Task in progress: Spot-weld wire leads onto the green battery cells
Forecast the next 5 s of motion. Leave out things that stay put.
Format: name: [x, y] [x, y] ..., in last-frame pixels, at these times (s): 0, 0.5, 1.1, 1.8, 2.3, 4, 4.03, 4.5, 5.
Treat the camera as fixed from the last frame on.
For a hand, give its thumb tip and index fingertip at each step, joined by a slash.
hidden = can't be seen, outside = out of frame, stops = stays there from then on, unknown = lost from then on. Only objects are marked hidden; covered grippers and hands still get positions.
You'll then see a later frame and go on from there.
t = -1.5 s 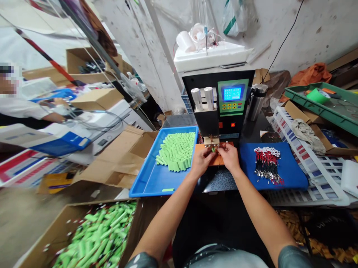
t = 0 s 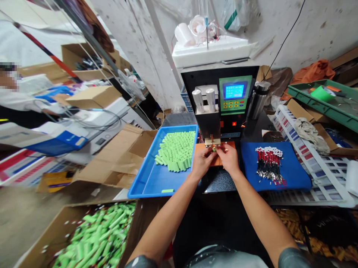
green battery cell: [214, 149] [215, 150] [218, 156] [214, 156] [211, 154] [215, 150] stops
red and black wire lead: [221, 147] [222, 148] [224, 159] [221, 162] [220, 169] [219, 148] stops
left hand: [216, 153]/[218, 150] [217, 154]/[217, 150] [219, 160]/[220, 161] [216, 159]/[215, 154] [215, 156]/[214, 156] [217, 154]/[218, 149] stops
right hand: [217, 148]/[216, 148] [218, 149]/[218, 151] [215, 171]/[218, 174] [216, 175]/[218, 177] [218, 172]/[219, 174] [216, 147]/[220, 152] [216, 147]/[220, 152] unknown

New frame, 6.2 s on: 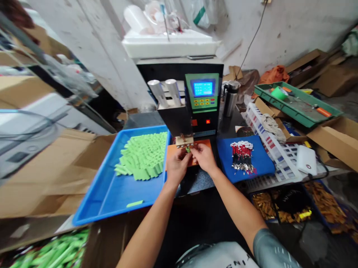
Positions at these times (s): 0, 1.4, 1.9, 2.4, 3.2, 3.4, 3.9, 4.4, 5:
green battery cell: [188, 150] [182, 164] [127, 196] hidden hidden hidden hidden hidden hidden
red and black wire lead: [192, 148] [191, 158] [146, 189] hidden hidden hidden hidden hidden hidden
red and black wire lead: hidden [254, 144] [249, 144] [213, 154] [195, 168] [188, 173] [199, 171] [199, 171] [205, 158]
green battery cell: hidden hidden hidden hidden hidden hidden hidden [151, 174] [184, 151]
left hand: [192, 153]/[193, 150] [187, 167]/[184, 164] [133, 195]/[129, 189] [69, 247]/[55, 240] [188, 175]/[190, 178] [185, 176]/[184, 182] [156, 173]/[153, 167] [155, 175]/[154, 174] [187, 153]/[184, 151]
right hand: [189, 149]/[191, 151] [254, 141]/[253, 144] [251, 134]/[253, 141] [212, 152]/[215, 157] [196, 164]/[198, 162] [187, 175]/[189, 172] [193, 171]/[196, 174] [194, 171]/[197, 174] [200, 158]/[202, 159]

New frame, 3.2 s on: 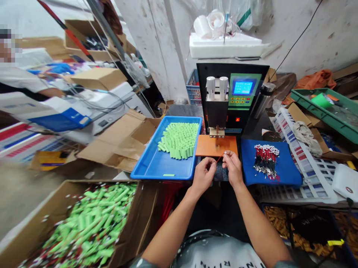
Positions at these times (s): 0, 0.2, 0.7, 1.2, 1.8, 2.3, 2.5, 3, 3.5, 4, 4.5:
red and black wire lead: [222, 158] [215, 161] [224, 162] [224, 162] [232, 151] [225, 139] stops
green battery cell: hidden hidden hidden [182, 155] [213, 142] [217, 141] stops
left hand: [215, 163]/[216, 166] [213, 163]/[210, 168] [187, 155]/[185, 150] [185, 157]/[185, 156] [215, 144]/[213, 142] [220, 145]/[220, 141] stops
right hand: [224, 154]/[224, 154] [215, 162]/[216, 161] [220, 161]/[221, 164] [221, 160]/[221, 164] [228, 150]/[229, 153] [222, 139]/[223, 142] [221, 138]/[220, 140] stops

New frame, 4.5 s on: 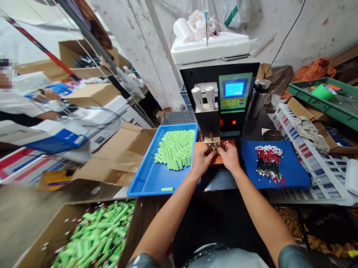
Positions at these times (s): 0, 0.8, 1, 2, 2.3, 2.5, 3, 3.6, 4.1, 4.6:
red and black wire lead: [221, 145] [223, 154] [223, 155] [223, 158] [222, 152] [220, 148] stops
green battery cell: [214, 147] [217, 153] [218, 154] [215, 156] [214, 150] stops
left hand: [216, 152]/[217, 148] [220, 156]/[219, 156] [221, 157]/[220, 157] [218, 158]/[218, 151] [217, 154]/[217, 154] [216, 152]/[217, 149] stops
right hand: [216, 146]/[216, 147] [218, 166]/[220, 165] [216, 165]/[218, 166] [223, 159]/[223, 160] [221, 151]/[222, 154] [219, 146]/[221, 151] [217, 145]/[218, 150] [215, 144]/[217, 151] stops

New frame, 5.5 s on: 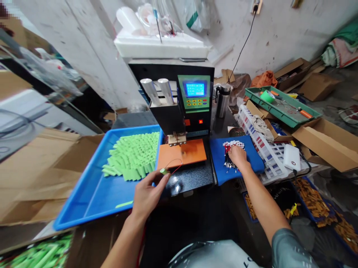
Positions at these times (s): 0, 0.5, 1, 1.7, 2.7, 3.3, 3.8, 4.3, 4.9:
green battery cell: [164, 171] [97, 205] hidden hidden hidden hidden hidden hidden hidden
red and black wire lead: [230, 151] [237, 145] [206, 151] [188, 164] [189, 171] [198, 162] [201, 153] [188, 145] [188, 145]
green battery cell: hidden hidden hidden hidden [145, 167] [146, 163] [176, 149] [181, 148] [180, 148]
left hand: [169, 175]/[167, 176] [116, 200]/[113, 195] unknown
right hand: [232, 151]/[231, 153] [236, 138]/[238, 141] [203, 148]/[206, 151] [187, 161]/[190, 163] [184, 171]/[189, 174] [192, 163]/[195, 166] [197, 153]/[198, 156] [184, 144]/[185, 146] [183, 145]/[183, 146]

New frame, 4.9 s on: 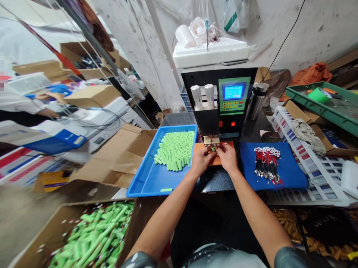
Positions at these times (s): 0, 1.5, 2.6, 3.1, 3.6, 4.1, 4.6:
red and black wire lead: [220, 147] [222, 152] [224, 162] [221, 153] [218, 148] stops
green battery cell: [213, 149] [213, 152] [214, 158] [214, 152] [213, 149] stops
left hand: [216, 152]/[217, 148] [218, 155]/[217, 156] [220, 160]/[219, 154] [217, 156]/[218, 155] [215, 153]/[216, 152] stops
right hand: [216, 146]/[215, 147] [223, 155]/[224, 153] [225, 162]/[225, 164] [221, 152]/[222, 154] unknown

